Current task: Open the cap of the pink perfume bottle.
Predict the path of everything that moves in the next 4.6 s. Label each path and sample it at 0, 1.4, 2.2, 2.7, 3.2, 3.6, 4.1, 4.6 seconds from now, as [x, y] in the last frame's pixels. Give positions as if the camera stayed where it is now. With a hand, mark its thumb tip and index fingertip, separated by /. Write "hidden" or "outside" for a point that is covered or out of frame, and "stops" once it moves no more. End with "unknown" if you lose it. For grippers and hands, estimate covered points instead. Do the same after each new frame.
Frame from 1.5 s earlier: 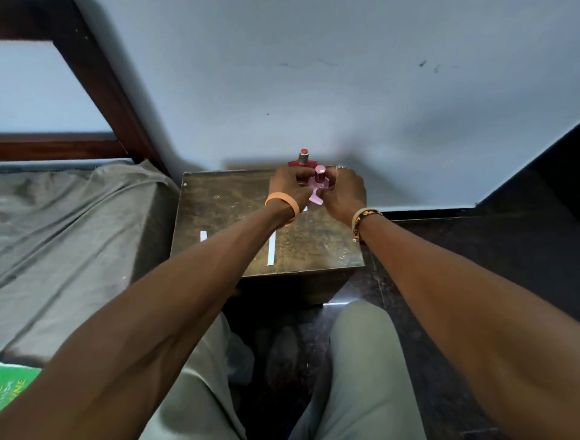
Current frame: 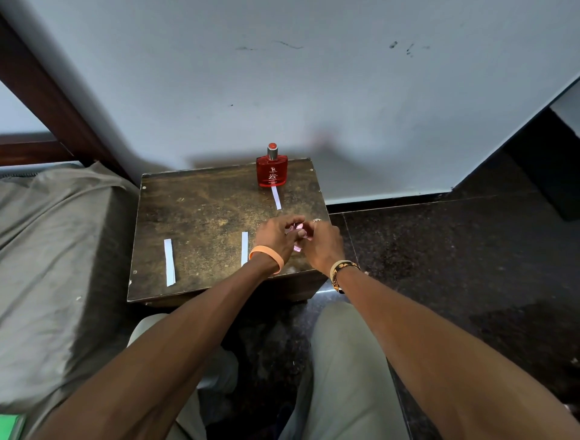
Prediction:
shiny pink bottle cap: [300, 228] [298, 230] [295, 229] [295, 231] [294, 232] stops
left hand: [302, 232]/[305, 220] [295, 235]/[301, 218] [296, 239]/[300, 218] [298, 239]/[298, 230] [293, 239]/[300, 229] [295, 239]/[295, 231] [290, 241]/[300, 229] [290, 241]/[298, 220]
right hand: [298, 235]/[297, 232] [293, 240]/[296, 233] [291, 244]/[294, 233] [291, 245]/[295, 233] [288, 244]/[295, 235] [291, 245]/[296, 233] [283, 250]/[292, 238] [284, 247]/[292, 235]

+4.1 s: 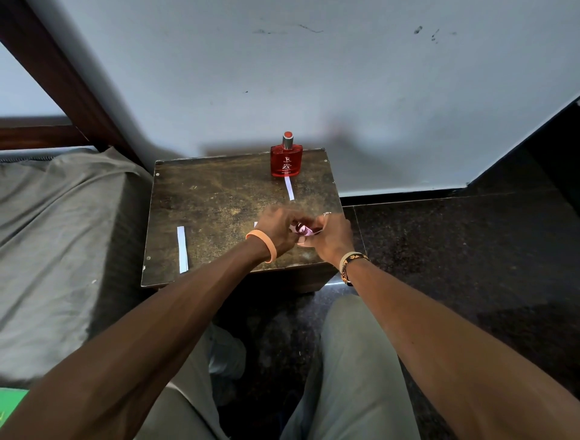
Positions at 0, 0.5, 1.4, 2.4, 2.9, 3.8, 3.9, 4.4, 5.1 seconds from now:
shiny pink bottle cap: [304, 229] [304, 224] [305, 224] [306, 220] [294, 192] [166, 192] [162, 199] [158, 212] [160, 213]
left hand: [304, 233]/[315, 220] [304, 232]/[312, 211] [308, 231]/[311, 216] [305, 227]/[314, 215] [298, 204]/[301, 182] [169, 206]/[168, 188] [162, 214]/[162, 195] [158, 221]/[162, 207] [154, 202]/[152, 179]
right hand: [296, 242]/[305, 229] [297, 238]/[306, 226] [299, 239]/[307, 224] [303, 232]/[307, 217] [297, 204]/[296, 188] [166, 203]/[168, 193] [162, 210]/[162, 200] [161, 221]/[162, 216] [201, 200]/[189, 192]

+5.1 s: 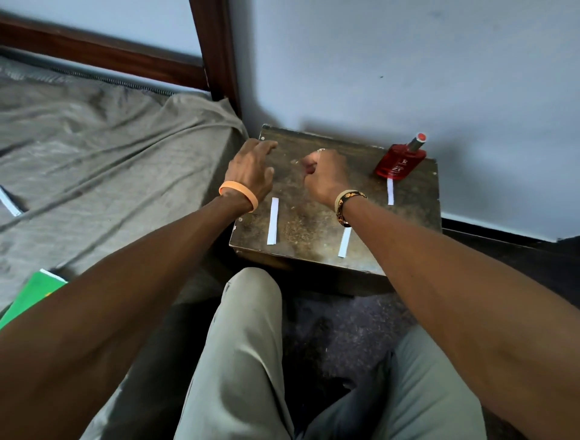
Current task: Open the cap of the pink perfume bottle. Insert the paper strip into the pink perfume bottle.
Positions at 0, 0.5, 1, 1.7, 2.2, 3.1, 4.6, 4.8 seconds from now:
white paper strip: [345, 241] [345, 241] [345, 241] [346, 242] [358, 221] [397, 182] [390, 247] [389, 239]
left hand: [269, 169]/[273, 145] [373, 192]/[380, 178] [350, 225]/[352, 218] [347, 219]/[349, 221] [353, 196]/[357, 198] [394, 136]/[388, 144] [398, 229]/[397, 230] [398, 223]/[395, 224]
right hand: [311, 180]/[301, 168] [387, 194]/[378, 182] [361, 231]/[355, 219] [364, 225]/[358, 211] [357, 213]/[359, 206] [390, 184]/[405, 156] [396, 254]/[401, 231] [398, 243]/[404, 227]

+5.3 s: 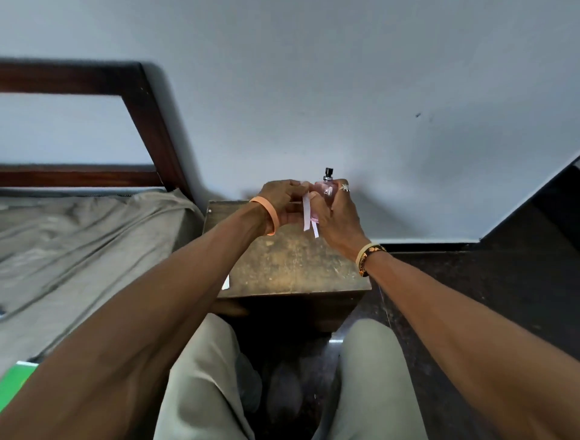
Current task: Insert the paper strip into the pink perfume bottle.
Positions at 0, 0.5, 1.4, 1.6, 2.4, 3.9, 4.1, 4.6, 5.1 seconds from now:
pink perfume bottle: [325, 192] [318, 177] [335, 178] [301, 175] [283, 178] [298, 195] [300, 206] [318, 232] [327, 251]
white paper strip: [306, 210] [265, 164] [271, 156] [273, 159] [267, 168] [278, 212] [282, 218] [301, 244] [315, 256]
left hand: [309, 189]/[312, 191] [261, 134]/[266, 135] [261, 124]/[272, 124] [263, 130]/[273, 129] [260, 143]/[265, 143] [277, 187]/[283, 188] [281, 195]/[288, 196] [301, 226]/[306, 225] [316, 243]/[319, 243]
right hand: [311, 189]/[321, 186] [306, 174]/[304, 123] [329, 158]/[297, 119] [288, 178]/[283, 124] [277, 184]/[272, 146] [283, 198]/[279, 186] [291, 208]/[293, 189] [311, 239]/[311, 221] [318, 253]/[321, 243]

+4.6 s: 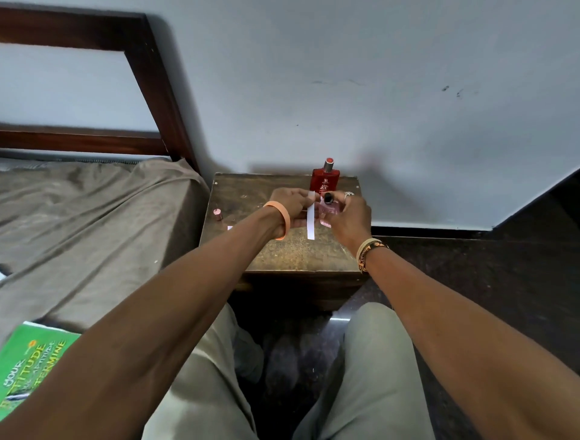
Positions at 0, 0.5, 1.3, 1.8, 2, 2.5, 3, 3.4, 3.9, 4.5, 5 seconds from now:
pink perfume bottle: [329, 209] [336, 231] [336, 238] stops
shiny pink bottle cap: [218, 214] [218, 214] [218, 214] [218, 214] [218, 214] [227, 204] [313, 187] [338, 216] [341, 220] [339, 225] [341, 229]
white paper strip: [311, 220] [323, 235] [303, 226] [204, 216] [201, 221] [216, 211] [301, 190] [328, 215] [330, 220] [327, 228] [320, 219]
left hand: [311, 202]/[317, 201] [325, 222]/[328, 222] [303, 214]/[308, 213] [198, 205]/[204, 203] [194, 211]/[202, 210] [213, 203]/[218, 201] [300, 183]/[306, 181] [330, 209]/[335, 207] [330, 213]/[336, 212] [328, 221]/[333, 220] [325, 217]/[322, 208]
right hand: [321, 216]/[323, 197] [327, 232]/[330, 222] [330, 207]/[336, 193] [231, 210]/[231, 197] [218, 213]/[221, 201] [227, 212]/[223, 208] [312, 193]/[309, 188] [340, 222]/[334, 213] [345, 224]/[338, 214] [340, 229]/[335, 220] [330, 197]/[333, 214]

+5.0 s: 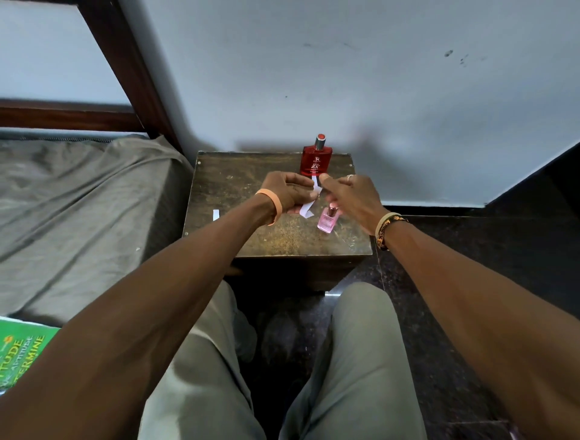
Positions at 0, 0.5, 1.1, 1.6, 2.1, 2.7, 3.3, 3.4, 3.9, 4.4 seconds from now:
white paper strip: [310, 201] [298, 214] [291, 227] [280, 222] [251, 187] [252, 172] [272, 238] [273, 235] [342, 80] [231, 190]
left hand: [315, 200]/[312, 190] [299, 187]/[289, 182] [233, 151]/[231, 161] [249, 168]/[246, 171] [243, 176]/[241, 179] [241, 171]/[238, 176] [246, 170]/[242, 171] [247, 173]/[243, 173] [247, 173]/[245, 174] [250, 181]/[247, 182]
right hand: [321, 177]/[324, 196] [298, 195]/[308, 207] [283, 188]/[287, 206] [278, 195]/[292, 204] [275, 200]/[280, 210] [262, 196]/[273, 200] [265, 208]/[281, 215] [265, 206]/[281, 214] [275, 104]/[281, 114] [268, 193]/[275, 202]

